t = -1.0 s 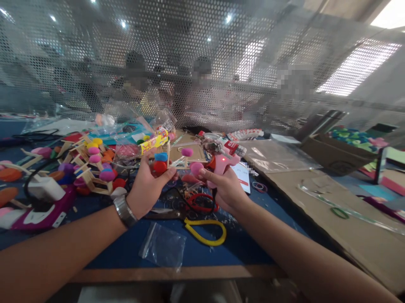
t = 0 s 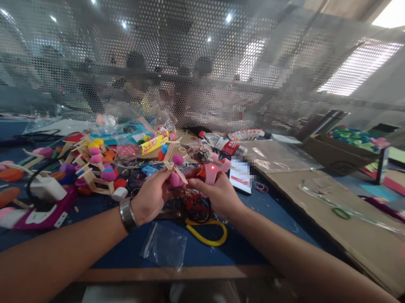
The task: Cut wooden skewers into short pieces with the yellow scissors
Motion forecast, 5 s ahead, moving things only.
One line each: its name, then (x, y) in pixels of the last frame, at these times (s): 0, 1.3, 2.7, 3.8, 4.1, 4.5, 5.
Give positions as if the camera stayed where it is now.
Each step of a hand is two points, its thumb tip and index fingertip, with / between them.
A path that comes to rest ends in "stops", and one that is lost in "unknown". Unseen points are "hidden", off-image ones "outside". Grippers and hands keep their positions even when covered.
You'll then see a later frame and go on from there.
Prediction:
pink hot glue gun: (213, 172) (224, 166) (223, 166) (216, 169) (216, 169) (215, 164) (197, 156)
wooden stick toy car with bottle-cap wheels: (171, 163) (177, 167) (179, 164) (157, 163) (158, 165) stops
pink bottle cap: (175, 179) (170, 183) (173, 183) (176, 174) (178, 173) stops
left hand: (177, 169)/(181, 174) (175, 173)/(184, 174) (174, 177)/(182, 173) (185, 176)/(179, 166) (186, 176)/(176, 165) (189, 178)/(180, 163) (190, 180)/(179, 174)
right hand: (188, 180)/(190, 175) (202, 165)/(204, 167) (202, 166)/(203, 169) (196, 171)/(196, 172) (203, 164)/(202, 171) (201, 181)/(205, 170) (192, 175)/(195, 166)

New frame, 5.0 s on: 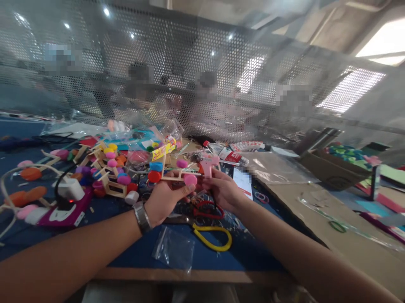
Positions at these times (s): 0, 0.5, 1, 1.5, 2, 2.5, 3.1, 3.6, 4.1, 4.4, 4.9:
pink hot glue gun: (209, 165) (201, 161) (200, 162) (200, 166) stops
wooden stick toy car with bottle-cap wheels: (172, 173) (178, 182) (171, 179) (171, 178) (163, 179) (122, 201) (113, 200) (106, 206) (110, 204) stops
pink bottle cap: (190, 180) (198, 194) (193, 187) (191, 186) (185, 185) (159, 196) (132, 208) (129, 214) stops
left hand: (202, 186)/(190, 180) (210, 206)/(197, 194) (206, 192)/(195, 188) (203, 191)/(192, 185) (208, 221)/(206, 217) (220, 267)/(215, 258) (216, 258)/(210, 256) (217, 254)/(209, 255) (217, 249)/(211, 250) (216, 241)/(210, 241) (205, 206)/(199, 210)
right hand: (201, 182)/(203, 174) (198, 159)/(203, 162) (196, 165)/(202, 171) (186, 193)/(185, 179) (179, 188)/(180, 180) (141, 214)/(144, 203) (125, 216)/(136, 203) (128, 207)/(138, 208) (186, 175)/(191, 184) (191, 184)/(194, 189) (196, 191)/(194, 185)

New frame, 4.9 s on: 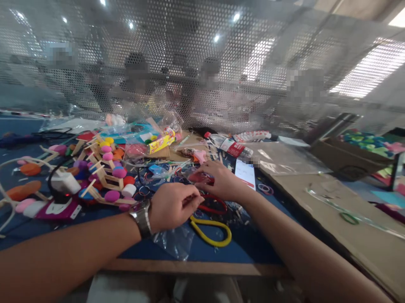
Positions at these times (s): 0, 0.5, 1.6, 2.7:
small clear zip bag: (175, 242) (175, 242) hidden (180, 212)
left hand: (202, 198)/(197, 203) (210, 243)/(205, 228) (215, 258)/(204, 243) (193, 171)/(186, 188)
right hand: (195, 184)/(192, 177) (197, 186)/(191, 178) (204, 176)/(193, 177) (195, 222)/(197, 211)

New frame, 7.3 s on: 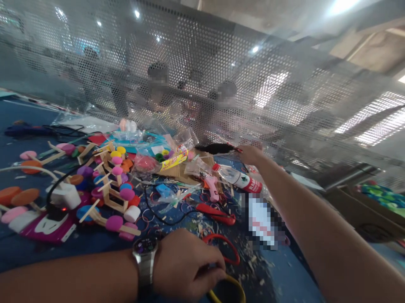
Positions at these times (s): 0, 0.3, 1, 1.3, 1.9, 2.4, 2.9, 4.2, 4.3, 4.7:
clear plastic wrapper with red print: (232, 149) (229, 151) (222, 157) hidden hidden hidden hidden hidden hidden hidden
thin clear plastic sleeve: hidden hidden hidden hidden hidden (206, 156) (217, 146) (229, 122) (219, 128) (175, 165)

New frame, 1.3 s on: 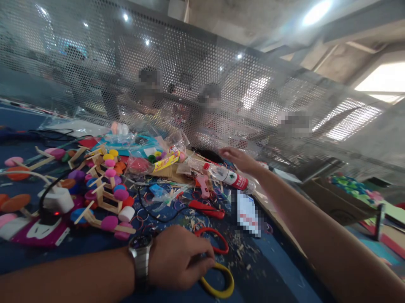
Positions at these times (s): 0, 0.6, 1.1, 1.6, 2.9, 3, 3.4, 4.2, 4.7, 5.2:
thin clear plastic sleeve: hidden hidden (198, 156) (207, 147) (217, 125) (208, 130) (168, 166) (174, 167) hidden hidden
pair of wooden skewers: hidden hidden hidden hidden hidden hidden hidden (200, 151) (226, 138) (255, 186)
clear skewer wrapper with red print: hidden hidden hidden hidden hidden hidden hidden (200, 151) (226, 138) (255, 186)
right hand: (223, 153)/(216, 152) (262, 126)/(215, 132) (192, 151)/(191, 151) (201, 141)/(199, 143) (229, 110)/(222, 113) (214, 120)/(209, 121) (185, 157)/(178, 154) (202, 149)/(203, 149) (237, 127)/(239, 126) (261, 173)/(267, 160)

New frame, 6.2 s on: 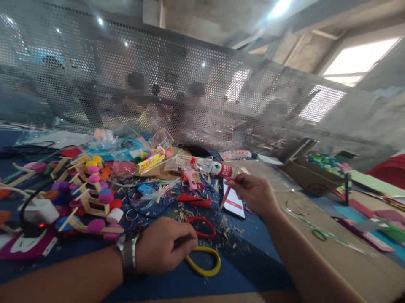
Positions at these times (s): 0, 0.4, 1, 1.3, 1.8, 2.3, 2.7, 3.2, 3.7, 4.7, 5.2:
pair of wooden skewers: (226, 194) (198, 213) (188, 201) (190, 214) (183, 202) (181, 201) (183, 201) (184, 202) (185, 200) (187, 173) (187, 173)
clear skewer wrapper with red print: (226, 194) (204, 200) (193, 165) (202, 151) (218, 137) hidden hidden hidden hidden hidden hidden
left hand: (197, 243)/(195, 248) (188, 226)/(193, 204) (186, 231)/(205, 222) (185, 251)/(212, 240) (185, 225)/(199, 221) (184, 217)/(195, 211) (183, 216)/(197, 211) (187, 217)/(197, 213) (186, 215)/(194, 211) (181, 201)/(187, 192) (179, 201)/(186, 193)
right hand: (224, 180)/(230, 187) (202, 216)/(190, 222) (196, 185)/(185, 186) (203, 153)/(197, 155) (218, 148)/(211, 138) (208, 159)/(214, 150) (212, 202)/(230, 186) (198, 220)/(219, 205) (197, 206)/(203, 209) (199, 199)/(193, 199) (208, 172)/(204, 162)

